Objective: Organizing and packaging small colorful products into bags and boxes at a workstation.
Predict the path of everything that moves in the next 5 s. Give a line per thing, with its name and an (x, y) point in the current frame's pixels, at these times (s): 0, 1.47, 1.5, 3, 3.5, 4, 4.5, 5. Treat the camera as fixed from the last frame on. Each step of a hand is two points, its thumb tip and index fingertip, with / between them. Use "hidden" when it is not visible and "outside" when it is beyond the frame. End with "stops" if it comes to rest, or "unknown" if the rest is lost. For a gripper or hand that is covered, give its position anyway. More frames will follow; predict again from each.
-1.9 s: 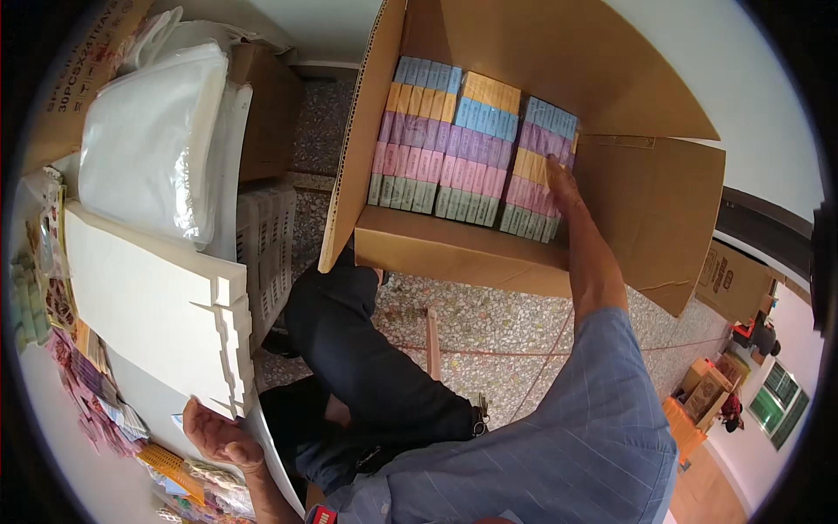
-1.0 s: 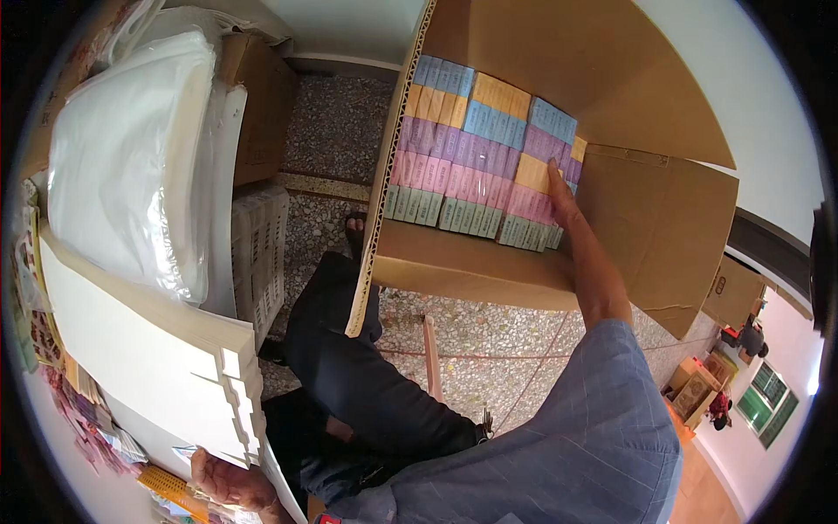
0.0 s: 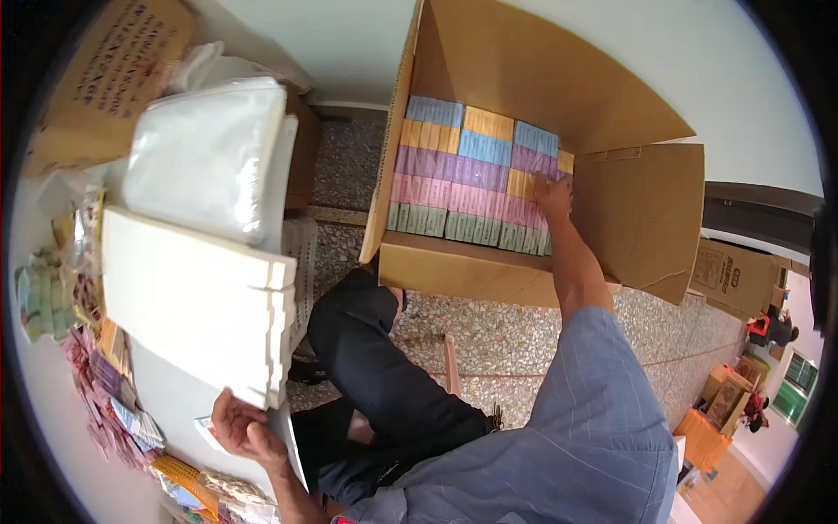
wrapped pack of pastel boxes: (529, 187) (542, 173) stops
left hand: (245, 416)/(226, 384) (331, 425)/(333, 420) (331, 426)/(333, 421) (344, 426)/(344, 421) (315, 520)/(304, 521) outside (290, 466)/(268, 467) (273, 448)/(256, 446)
right hand: (537, 172)/(567, 176) (353, 455)/(346, 451) (353, 454)/(346, 450) (352, 440)/(347, 434) (314, 473)/(306, 464) (257, 438)/(220, 433) (184, 365)/(145, 324) (205, 402)/(170, 367)

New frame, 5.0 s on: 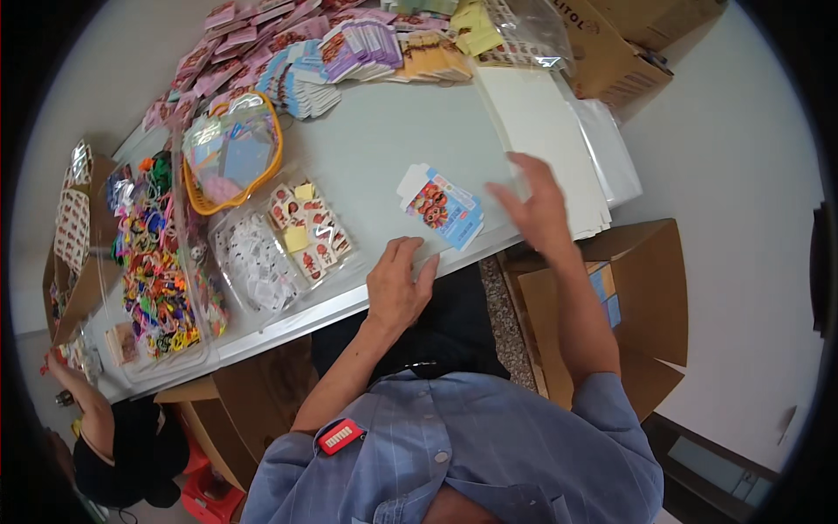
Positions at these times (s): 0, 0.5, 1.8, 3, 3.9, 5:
white cardboard tray blank: (543, 144) (543, 144) (547, 148) (499, 262) (457, 270) (460, 275)
flat blue printed cartons: (441, 207) (431, 187) (396, 182) stops
left hand: (431, 259)/(419, 242) (429, 255)/(419, 246) (554, 182)/(509, 155) (461, 238)/(456, 212) (404, 219)/(405, 189) (427, 228)/(432, 245)
right hand: (496, 187)/(517, 154) (429, 216)/(459, 176) (566, 159)/(592, 150) (540, 267)/(553, 241) (491, 261)/(504, 221) unknown

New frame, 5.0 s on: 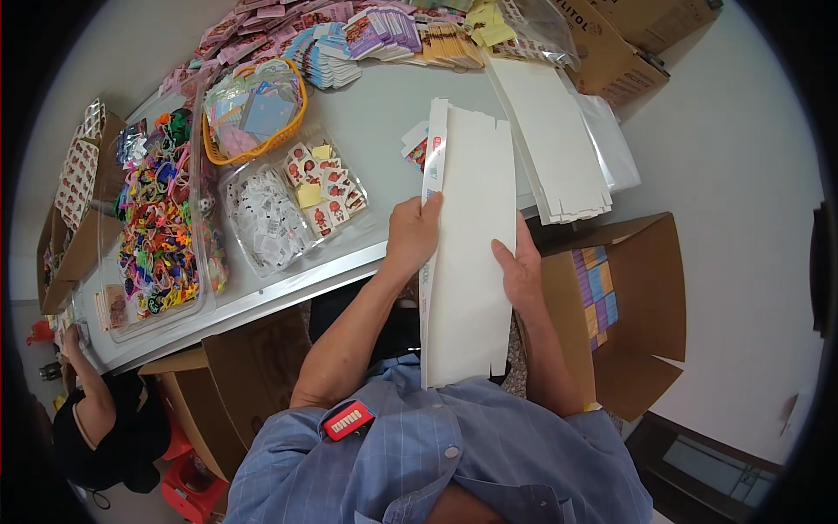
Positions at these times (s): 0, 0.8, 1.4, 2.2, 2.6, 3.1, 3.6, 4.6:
white cardboard tray blank: (470, 242) (471, 248) (465, 259) (469, 264) (475, 268) (464, 261) (465, 252) (466, 269)
left hand: (439, 195)/(442, 215) (449, 164)/(424, 149) (443, 191)/(415, 159) (445, 187)/(419, 160) (452, 189)/(427, 161) (442, 184)/(415, 158) (457, 183)/(435, 148) (455, 146)/(454, 146)

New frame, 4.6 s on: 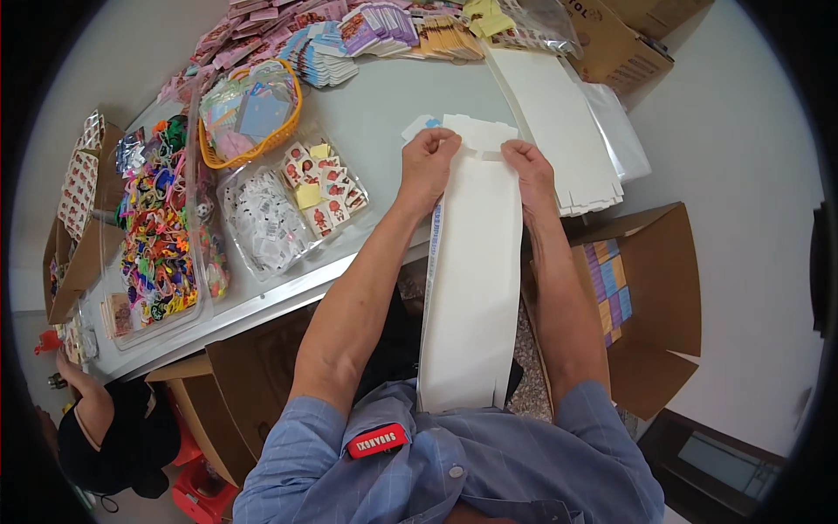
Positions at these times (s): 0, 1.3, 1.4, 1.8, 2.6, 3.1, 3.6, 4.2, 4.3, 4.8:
white cardboard tray blank: (474, 266) (471, 280) (472, 280) (482, 275) (478, 273) (480, 268) (502, 246) (578, 206) (569, 213) (493, 251)
left hand: (457, 139)/(457, 140) (460, 170)/(464, 167) (460, 169)/(461, 167) (461, 168)/(465, 166) (461, 166)/(465, 164) (463, 160)/(470, 158) (462, 136)/(478, 129) (437, 267)/(391, 203) (451, 303)/(397, 241) (491, 157)/(482, 124)
right hand: (506, 146)/(503, 144) (503, 174)/(495, 166) (503, 173)/(497, 167) (502, 172)/(494, 166) (500, 169)/(500, 166) (499, 165)/(502, 160) (544, 149)/(555, 115) (651, 231)/(670, 208) (651, 211)/(675, 197) (551, 208)/(567, 163)

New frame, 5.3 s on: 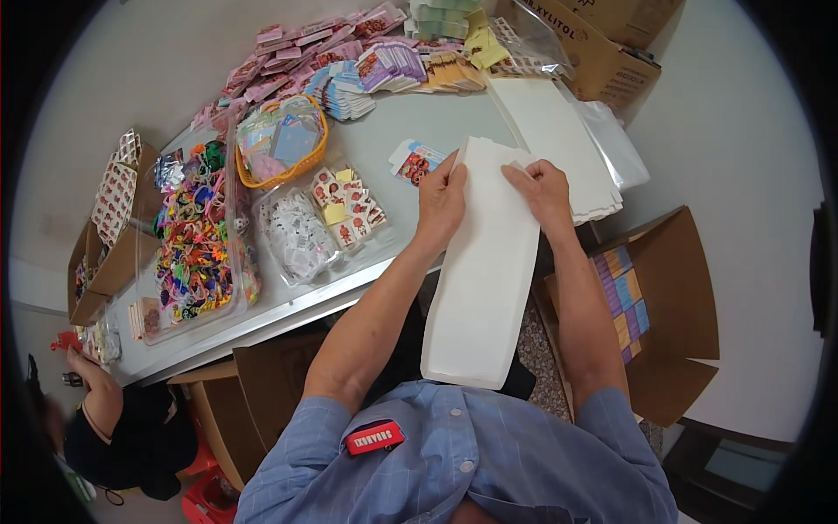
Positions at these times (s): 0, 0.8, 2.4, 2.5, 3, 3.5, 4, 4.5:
white cardboard tray blank: (484, 265) (472, 267) (475, 266) (480, 260) (486, 263) (485, 269) (485, 274) (483, 284)
left hand: (462, 168)/(469, 151) (448, 179)/(448, 174) (449, 203)/(456, 185) (451, 201)/(456, 179) (448, 198)/(457, 180) (463, 178)/(460, 178) (464, 178)/(470, 180) (477, 201)/(476, 191)
right hand: (507, 171)/(522, 183) (501, 192)/(521, 196) (517, 158)/(530, 136) (540, 193)/(553, 175) (527, 200)/(527, 178) (517, 187)/(514, 182) (523, 189)/(510, 183) (509, 201)/(504, 194)

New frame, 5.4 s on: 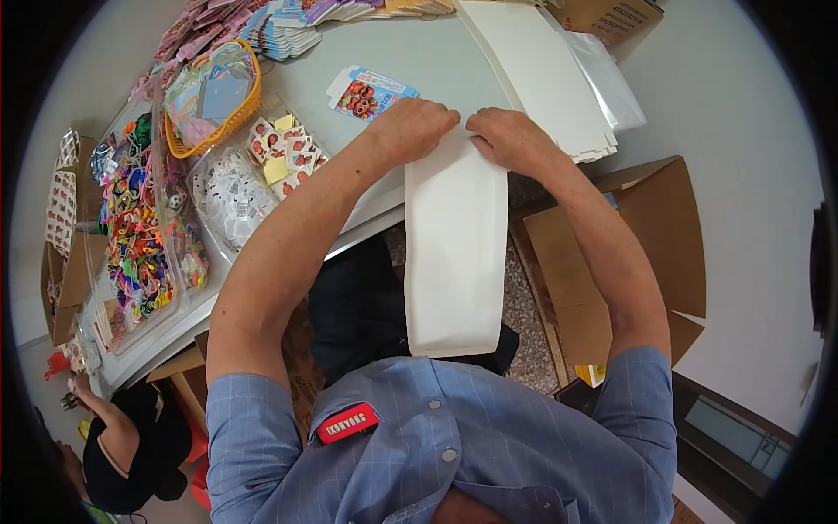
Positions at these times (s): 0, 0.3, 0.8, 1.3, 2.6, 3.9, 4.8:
white cardboard tray blank: (456, 241) (459, 241) (462, 240) (492, 149) (485, 29) hidden hidden
flat blue printed cartons: (372, 97) (372, 97) (372, 97) (372, 97) (347, 92) (372, 95) (372, 95)
left hand: (433, 130)/(438, 126) (433, 130)/(438, 127) (432, 131)/(436, 128) (433, 48)/(432, 41) (373, 169)/(362, 158) (249, 298)/(236, 282) (274, 306)/(251, 290)
right hand: (479, 138)/(476, 129) (478, 137)/(475, 129) (482, 133)/(482, 131) (550, 165)/(554, 136) (372, 117)/(401, 77) (292, 17)/outside (276, 11)/(298, 1)

